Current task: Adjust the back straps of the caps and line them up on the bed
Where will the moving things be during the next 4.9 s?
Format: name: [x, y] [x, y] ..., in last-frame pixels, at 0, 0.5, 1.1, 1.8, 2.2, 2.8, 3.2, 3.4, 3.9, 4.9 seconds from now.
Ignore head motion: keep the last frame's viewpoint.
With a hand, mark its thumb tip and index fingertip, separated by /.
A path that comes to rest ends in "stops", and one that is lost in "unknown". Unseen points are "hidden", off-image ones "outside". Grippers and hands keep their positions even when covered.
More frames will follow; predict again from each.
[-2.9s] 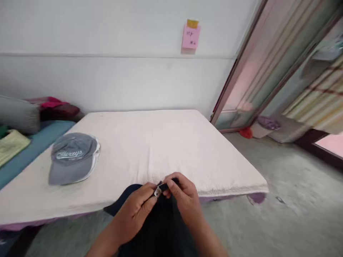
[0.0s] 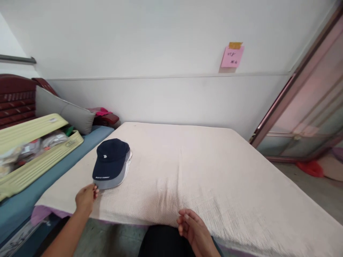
right hand: [185, 212]/[181, 213] [194, 224]/[190, 221] [186, 235]/[184, 230] [193, 210]/[189, 217] [276, 179]/[234, 195] [327, 189]/[254, 206] [314, 185]/[247, 206] [291, 181]/[237, 205] [186, 214]/[188, 222] [188, 207]/[189, 214]

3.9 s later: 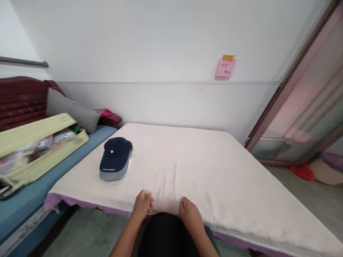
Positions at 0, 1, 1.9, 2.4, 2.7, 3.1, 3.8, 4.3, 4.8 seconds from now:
navy baseball cap: [115, 154] hidden [167, 169] [179, 187] [192, 202] [187, 188] [181, 177] [189, 185] [188, 188]
right hand: [180, 201]/[182, 207] [183, 197]/[184, 203] [185, 198]/[186, 203] [203, 186]/[192, 194] [209, 185]/[201, 182] [204, 170]/[201, 165] [196, 179]/[187, 169] [204, 170]/[202, 169] [202, 165]/[201, 165]

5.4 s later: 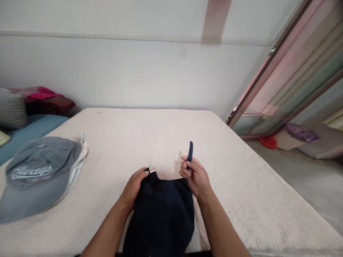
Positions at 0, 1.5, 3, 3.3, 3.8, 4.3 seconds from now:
navy baseball cap: [161, 214] [165, 222] [166, 224] stops
left hand: [150, 170]/[154, 169] [155, 176]/[157, 174] [156, 177]/[157, 179] [156, 177]/[157, 177] [154, 178]/[157, 178] [158, 180]/[158, 180]
right hand: [185, 161]/[182, 158] [164, 180]/[165, 189] [166, 175]/[169, 180] [168, 174]/[170, 180] [167, 178]/[169, 183] [165, 180]/[166, 185]

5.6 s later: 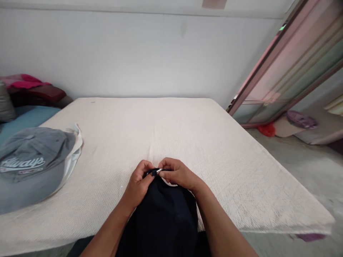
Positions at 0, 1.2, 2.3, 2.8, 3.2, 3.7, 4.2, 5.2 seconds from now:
navy baseball cap: [163, 214] [163, 217] [164, 221] stops
left hand: [156, 171]/[154, 172] [156, 174]/[154, 173] [162, 181]/[157, 179] [156, 171]/[158, 178] [155, 172]/[156, 178] [159, 175]/[154, 178] [155, 172]/[157, 172] [153, 180]/[151, 181]
right hand: [159, 174]/[160, 172] [166, 171]/[168, 172] [163, 176]/[162, 173] [160, 176]/[161, 172] [166, 173]/[166, 172] [162, 177]/[160, 173] [163, 177]/[161, 173] [159, 178]/[159, 174]

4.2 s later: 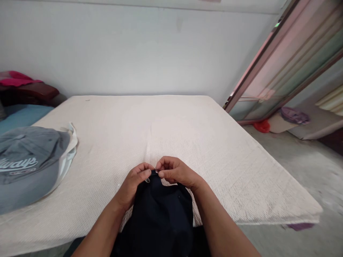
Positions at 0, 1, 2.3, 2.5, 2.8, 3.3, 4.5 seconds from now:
navy baseball cap: [161, 216] [160, 218] [153, 209] [149, 202] [164, 189] [138, 169] [201, 121]
left hand: [152, 170]/[154, 170] [150, 177]/[148, 178] [138, 161]/[140, 164] [131, 156]/[140, 160] [142, 169]/[153, 166] [110, 154]/[113, 145] [139, 161]/[141, 155]
right hand: [159, 174]/[158, 170] [156, 175]/[156, 171] [160, 169]/[156, 172] [165, 162]/[164, 166] [178, 145]/[178, 151] [170, 167]/[165, 170] [216, 135]/[221, 139]

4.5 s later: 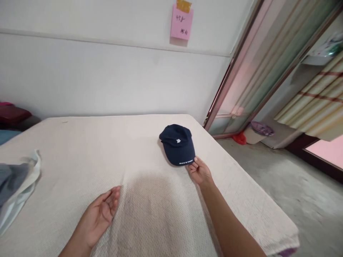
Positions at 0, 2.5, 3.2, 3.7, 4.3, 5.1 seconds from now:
gray baseball cap with white lettering: [11, 180] outside [89, 221] outside outside outside
left hand: [111, 195]/[114, 188] outside [72, 244]/[93, 235] unknown
right hand: [192, 158]/[197, 161] [170, 179]/[174, 173] [135, 191]/[133, 183] [122, 221]/[105, 227] [137, 180]/[129, 188] [115, 202]/[117, 208]

